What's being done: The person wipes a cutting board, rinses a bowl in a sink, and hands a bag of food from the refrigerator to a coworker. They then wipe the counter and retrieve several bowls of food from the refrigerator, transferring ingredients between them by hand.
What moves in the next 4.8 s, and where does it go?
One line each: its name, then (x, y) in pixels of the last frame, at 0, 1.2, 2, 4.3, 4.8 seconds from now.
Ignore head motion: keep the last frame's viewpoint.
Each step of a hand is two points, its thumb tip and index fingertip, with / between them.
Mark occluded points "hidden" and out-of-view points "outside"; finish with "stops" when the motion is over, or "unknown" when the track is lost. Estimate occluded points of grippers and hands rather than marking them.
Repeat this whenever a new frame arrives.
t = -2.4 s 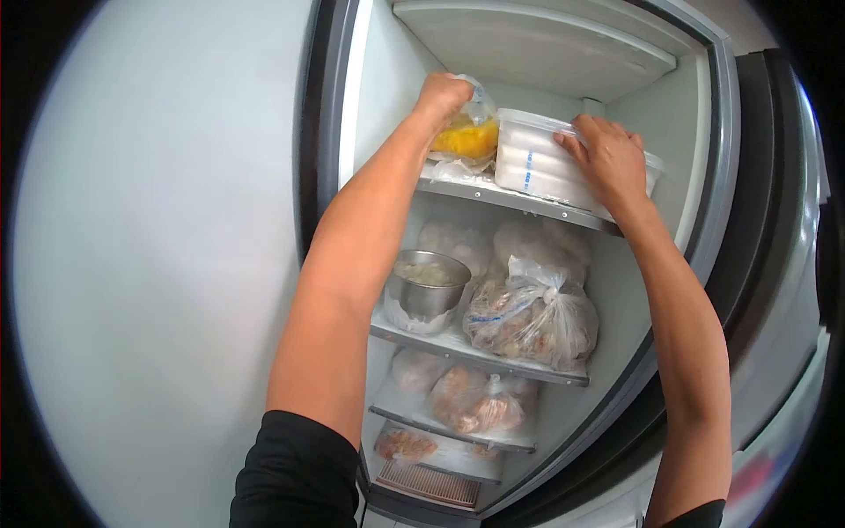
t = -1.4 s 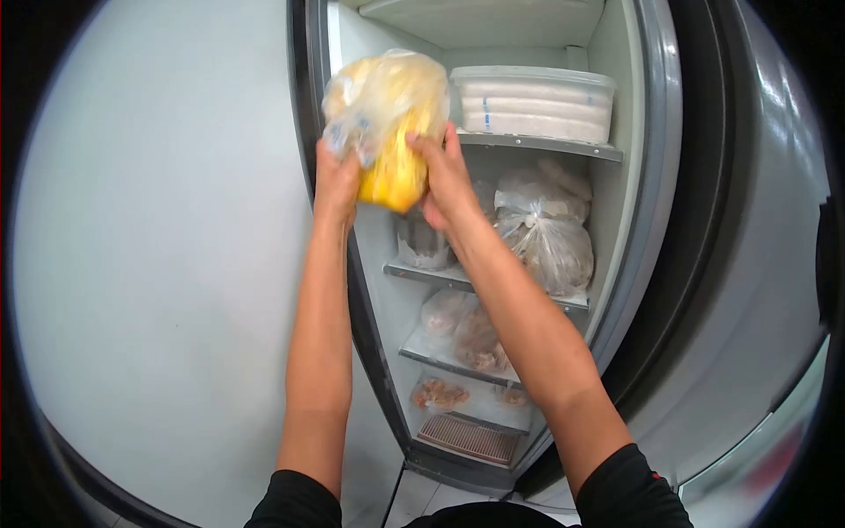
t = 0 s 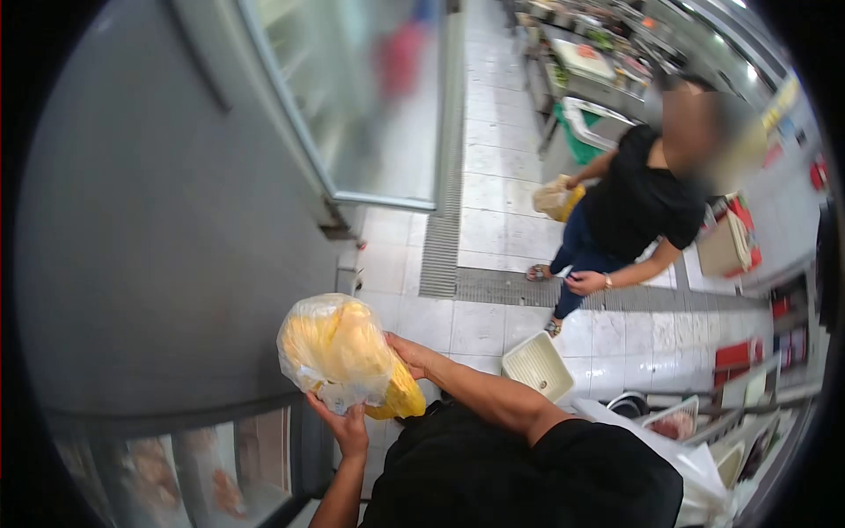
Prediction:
plastic bag of yellow food: (346, 354) (523, 255) (528, 177) (674, 185) (674, 185)
left hand: (374, 387)/(322, 374) (506, 268)/(490, 212) (494, 175)/(486, 122) (346, 381)/(342, 376) outside
right hand: (393, 313)/(369, 328) (561, 265)/(539, 243) (559, 187)/(536, 165) (477, 285)/(481, 288) (437, 300)/(442, 302)

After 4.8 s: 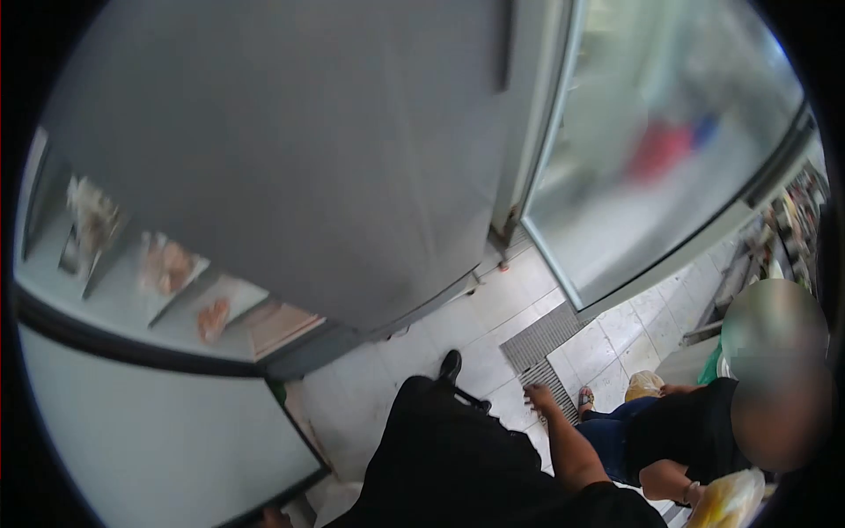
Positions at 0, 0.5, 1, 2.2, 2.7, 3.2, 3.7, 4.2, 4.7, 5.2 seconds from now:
solid freezer door: (165, 442) (187, 427) (237, 316) hidden hidden hidden hidden hidden hidden hidden
fogged glass refrigerator door: (660, 145) (660, 145) (660, 145) (684, 75) (626, 52) (609, 113) hidden hidden hidden hidden
orange cloth: (785, 297) (785, 297) (785, 297) (785, 297) (785, 297) (785, 297) (785, 297) (785, 297) (785, 297) (782, 353)
left hand: (276, 490)/(272, 490) (297, 469)/(291, 468) (273, 324)/(241, 320) (668, 188)/(674, 171) (656, 175)/(658, 171) (609, 156)/(606, 152) (657, 186)/(654, 186) (740, 226)/(738, 228) (789, 282)/(790, 284) (783, 347)/(782, 353)
right hand: (523, 385)/(523, 388) (508, 370)/(509, 370) (588, 315)/(598, 312) (647, 304)/(643, 308) (650, 314)/(646, 322) (661, 305)/(656, 311) (720, 300)/(715, 307) (720, 287)/(714, 293) (732, 305)/(728, 307) (734, 271)/(731, 271)

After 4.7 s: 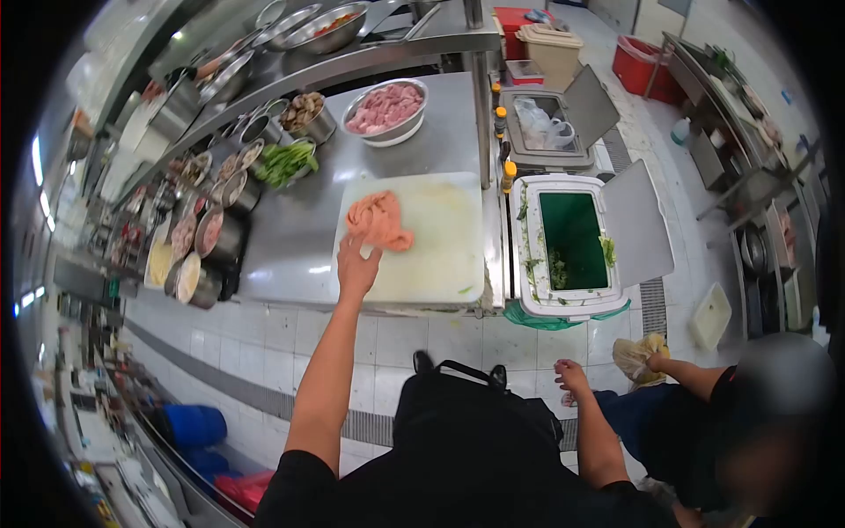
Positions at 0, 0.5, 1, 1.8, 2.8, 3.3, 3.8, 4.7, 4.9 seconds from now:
orange cloth: (379, 220) (471, 155) (360, 179) (321, 205) (309, 248) (360, 262) (365, 184) (389, 416) (348, 456)
left hand: (381, 248)/(370, 234) (471, 162)/(472, 158) (356, 177)/(363, 172) (323, 204)/(320, 198) (307, 256)/(309, 247) (400, 253)/(396, 245) (361, 175)/(361, 182) (397, 403)/(393, 400) (336, 440)/(339, 442)
right hand: (556, 363)/(556, 362) (503, 402)/(502, 403) (493, 357)/(495, 358) (497, 312)/(505, 314) (516, 317)/(522, 318) (598, 339)/(598, 341) (616, 389)/(614, 392) (603, 332)/(600, 331) (575, 323)/(567, 321)

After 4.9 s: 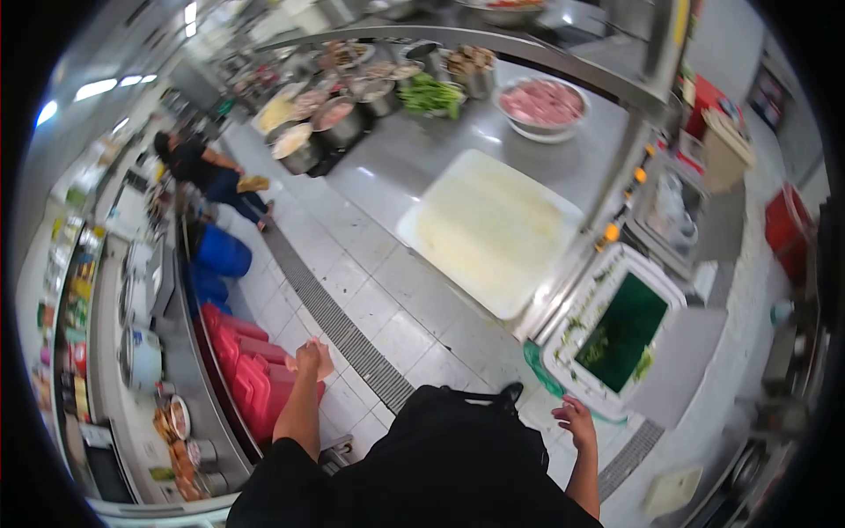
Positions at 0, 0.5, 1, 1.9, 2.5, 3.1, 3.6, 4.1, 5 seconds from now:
orange cloth: (317, 359) (382, 291) (421, 170) (209, 377) (189, 389) (183, 329) (183, 365) stops
steel cup of chopped red onion: hidden (198, 452) (198, 452) (198, 452) (198, 452) (198, 452) (206, 455) (216, 467) (198, 470)
small steel cup of yellow strips: hidden (212, 484) (212, 484) (212, 484) (212, 484) (212, 484) (212, 484) (210, 482) (210, 453)
left hand: (317, 341)/(319, 345) (338, 316)/(343, 306) (306, 354)/(311, 357) (181, 363)/(184, 363) (177, 372)/(171, 373) (182, 391)/(181, 399) (205, 464)/(208, 471) (217, 479)/(219, 483) (174, 491)/(172, 493)
right hand: (564, 402)/(561, 396) (365, 261)/(355, 276) (409, 171)/(424, 157) (268, 254)/(272, 255) (276, 292)/(283, 293) (168, 330)/(170, 333) (189, 399)/(190, 399) (198, 469)/(199, 472) (203, 442)/(202, 442)

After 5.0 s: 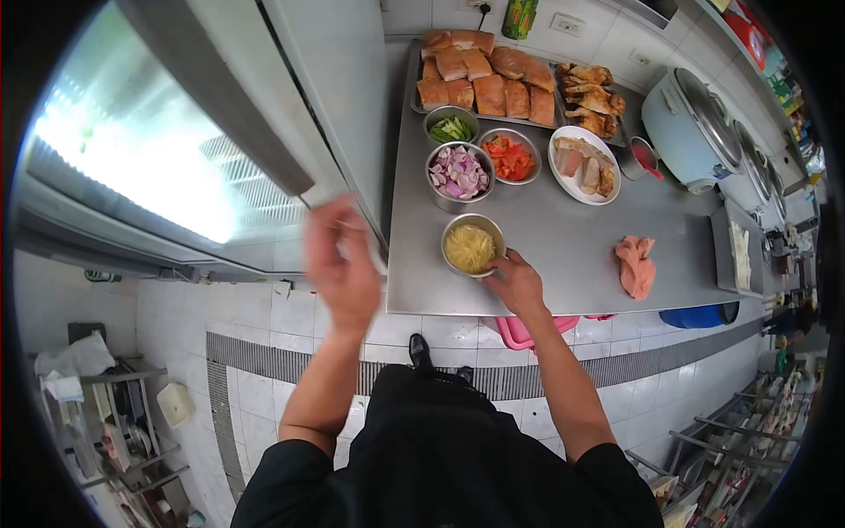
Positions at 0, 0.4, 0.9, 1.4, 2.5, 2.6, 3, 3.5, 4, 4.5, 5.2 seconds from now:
glass door of lit refrigerator: (158, 158) (117, 226) (126, 375) (160, 348) (185, 291) stops
bowl of sliced carrots: hidden hidden hidden hidden (290, 231) (287, 229) (272, 216) (276, 223) (279, 231) stops
large steel bowl of yellow strips: hidden hidden hidden hidden hidden hidden hidden hidden hidden (265, 191) (270, 295)
left hand: (357, 217)/(352, 193) (245, 116)/(227, 117) (149, 499)/(131, 469) (178, 438)/(178, 426) (290, 249)/(281, 244) (286, 248)/(278, 242) (274, 217)/(266, 209) (273, 195)/(269, 190) (270, 197)/(266, 191) (267, 205)/(262, 199) (275, 332)/(263, 321)
right hand: (488, 276)/(492, 262) (504, 290)/(511, 267) (468, 381)/(467, 371) (340, 264)/(347, 269) (343, 213)/(353, 207) (343, 215)/(352, 208) (351, 227)/(356, 227) (363, 319)/(364, 321) (391, 368)/(393, 371) (377, 370)/(379, 373) (281, 325)/(280, 291)

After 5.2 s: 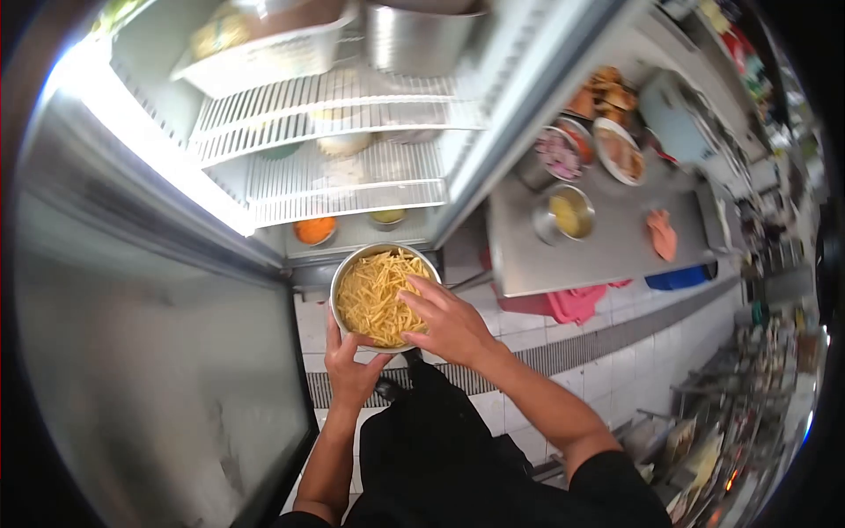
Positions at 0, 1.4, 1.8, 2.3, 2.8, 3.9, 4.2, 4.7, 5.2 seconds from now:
large steel bowl of yellow strips: (383, 297) (545, 273) stops
handful of yellow strips: hidden (602, 218) (566, 213) (583, 213) (583, 213) hidden hidden hidden hidden
left hand: (392, 346)/(374, 334) (537, 319)/(522, 309) stops
right hand: (410, 333)/(406, 287) (596, 214)/(590, 201) (562, 217)/(557, 199) (528, 280)/(521, 252) (556, 271)/(544, 251) (591, 207)/(583, 189) (596, 206)/(593, 201) (539, 285)/(534, 269) (550, 281)/(542, 263)

